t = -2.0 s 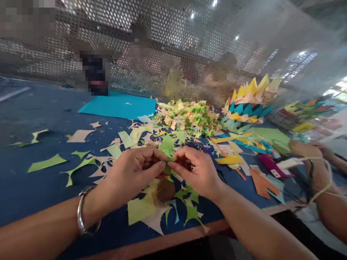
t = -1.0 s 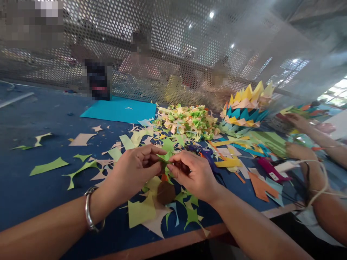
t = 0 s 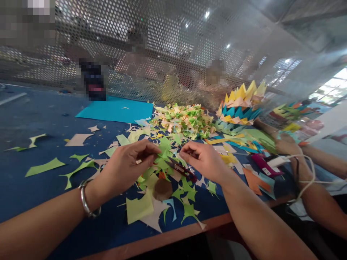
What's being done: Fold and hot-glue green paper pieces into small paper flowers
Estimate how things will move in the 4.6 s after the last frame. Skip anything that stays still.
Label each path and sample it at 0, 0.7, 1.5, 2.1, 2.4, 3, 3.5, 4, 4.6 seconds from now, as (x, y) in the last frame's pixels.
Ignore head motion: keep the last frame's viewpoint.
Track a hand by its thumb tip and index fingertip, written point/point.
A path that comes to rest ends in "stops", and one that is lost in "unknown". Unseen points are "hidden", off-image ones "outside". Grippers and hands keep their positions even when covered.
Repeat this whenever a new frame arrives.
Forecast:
green paper flower piece: (163, 154) (157, 152) (160, 154) (161, 156) (162, 159) (162, 162) (163, 162) (162, 161) (147, 138)
blue hot glue gun: (202, 154) (203, 156) (211, 154) (201, 155) (198, 157) (198, 159) (199, 160) (199, 160) (209, 151)
left hand: (157, 156)/(161, 157) (155, 150)/(154, 151) (155, 154)/(155, 155) (155, 157)/(155, 159) (155, 161)/(156, 164) (155, 162)/(157, 167) (154, 163)/(156, 167) (156, 162)/(157, 167) (147, 141)/(144, 138)
right hand: (178, 155)/(181, 159) (206, 164)/(213, 166) (211, 162)/(218, 170) (197, 167)/(199, 175) (194, 172)/(196, 176) (196, 173)/(202, 186) (199, 174)/(207, 190) (199, 173)/(207, 190) (203, 156)/(212, 165)

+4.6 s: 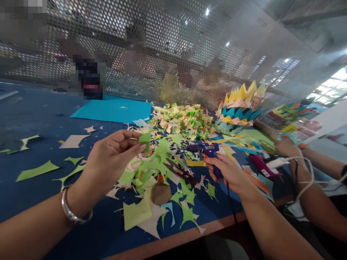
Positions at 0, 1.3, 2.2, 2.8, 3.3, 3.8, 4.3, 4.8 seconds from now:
green paper flower piece: (145, 141) (161, 160) (160, 163) (162, 157) (165, 155) stops
left hand: (145, 144)/(142, 141) (162, 161)/(160, 159) (155, 160)/(158, 160) (163, 164)/(157, 159) (164, 163)/(160, 159) (165, 162)/(156, 160) (165, 169)/(163, 166) (166, 168)/(163, 167)
right hand: (202, 158)/(211, 167) (164, 163)/(163, 169) (168, 163)/(168, 168) (170, 162)/(170, 167) (172, 161)/(170, 166) (169, 161)/(169, 159) (172, 158)/(171, 163) (173, 159)/(172, 164)

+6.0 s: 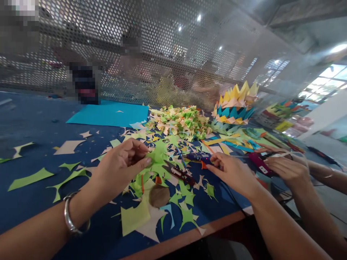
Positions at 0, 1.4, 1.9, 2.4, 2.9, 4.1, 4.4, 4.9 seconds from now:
green paper flower piece: (156, 155) (158, 160) (158, 169) (158, 170) (159, 170) (161, 169) (161, 170) (158, 172)
blue hot glue gun: (201, 158) (200, 164) (194, 170) (193, 172) (197, 169) hidden hidden hidden
left hand: (151, 159)/(145, 155) (155, 164)/(151, 167) (153, 172)/(151, 176) (152, 173)/(151, 177) (152, 176)/(152, 179) (160, 167)/(152, 178) (164, 176)/(158, 181) (144, 167)/(140, 173)
right hand: (207, 164)/(212, 164) (192, 174)/(201, 186) (185, 181)/(200, 196) (186, 182)/(202, 197) (190, 178)/(204, 194) (168, 171)/(171, 179) (166, 174)/(170, 181) (162, 174)/(167, 180)

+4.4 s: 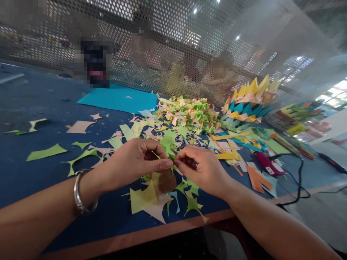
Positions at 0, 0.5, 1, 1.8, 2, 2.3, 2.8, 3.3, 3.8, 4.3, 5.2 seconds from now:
small orange paper strip: (150, 176) (150, 176) (150, 176) hidden hidden hidden hidden hidden (152, 151) (167, 158) (171, 163)
left hand: (175, 163)/(167, 168) (153, 153)/(149, 159) (146, 168)/(143, 167) (147, 172)/(142, 172) (147, 170)/(142, 169) (146, 167)/(145, 168) (146, 162)/(142, 167) (144, 159)/(138, 164) (147, 154)/(144, 161) (166, 144)/(164, 157) (174, 160)/(167, 142)
right hand: (176, 161)/(179, 169) (170, 162)/(175, 168) (172, 164)/(179, 169) (172, 163)/(179, 169) (172, 164)/(180, 170) (171, 163)/(180, 170) (171, 162)/(178, 168) (171, 162)/(178, 168) (170, 160)/(179, 165) (172, 162)/(167, 158) (171, 158)/(174, 159)

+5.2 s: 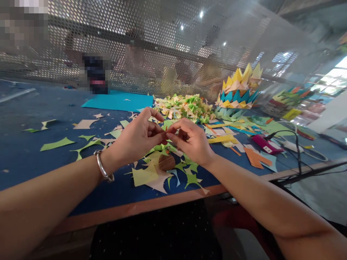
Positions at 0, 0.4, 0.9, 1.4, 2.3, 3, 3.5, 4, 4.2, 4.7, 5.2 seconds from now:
small orange paper strip: (165, 136) (165, 137) (167, 137) (169, 136) (158, 122) (158, 121) (159, 123) stops
thin blue stick: hidden hidden hidden hidden hidden hidden hidden hidden hidden (203, 118) (184, 119)
left hand: (168, 136)/(161, 122) (169, 139)/(164, 126) (170, 141)/(164, 125) (169, 141)/(166, 128) (159, 124)/(157, 124) (159, 126)/(156, 125) (164, 129)/(159, 128) (164, 131)/(160, 130) stops
right hand: (166, 135)/(169, 136) (161, 137)/(169, 134) (162, 137)/(170, 131) (165, 132)/(173, 130) (201, 143)/(202, 143) (192, 136)/(197, 139) (204, 144)/(205, 146) (208, 121)/(213, 123) (191, 118)/(198, 122) (197, 121)/(206, 129) (192, 107)/(191, 113)

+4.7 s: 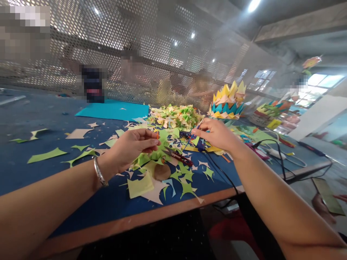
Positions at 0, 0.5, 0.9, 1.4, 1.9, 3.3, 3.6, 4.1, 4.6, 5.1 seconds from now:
small orange paper strip: (157, 134) (157, 136) (159, 137) (162, 143) (162, 144) (160, 140) (161, 138) (159, 137) (161, 142) (157, 136)
thin blue stick: (196, 129) (180, 130) (171, 130) (170, 133) (171, 135) (174, 137) (174, 136) (174, 137) stops
left hand: (163, 142)/(157, 140) (163, 142)/(158, 140) (163, 139)/(156, 136) (156, 135)/(159, 139) (158, 138)/(161, 141) (164, 143)/(157, 141) (164, 143)/(159, 138) (163, 136)/(156, 136) (163, 146)/(161, 144) (159, 141)/(155, 147)
right hand: (191, 131)/(200, 138) (187, 120)/(185, 125) (180, 123)/(178, 126) (181, 124)/(180, 128) (183, 125)/(179, 131) (178, 133)/(179, 140) (179, 132)/(179, 139) (179, 134)/(178, 140) (179, 134)/(178, 140) (176, 134)/(176, 142)

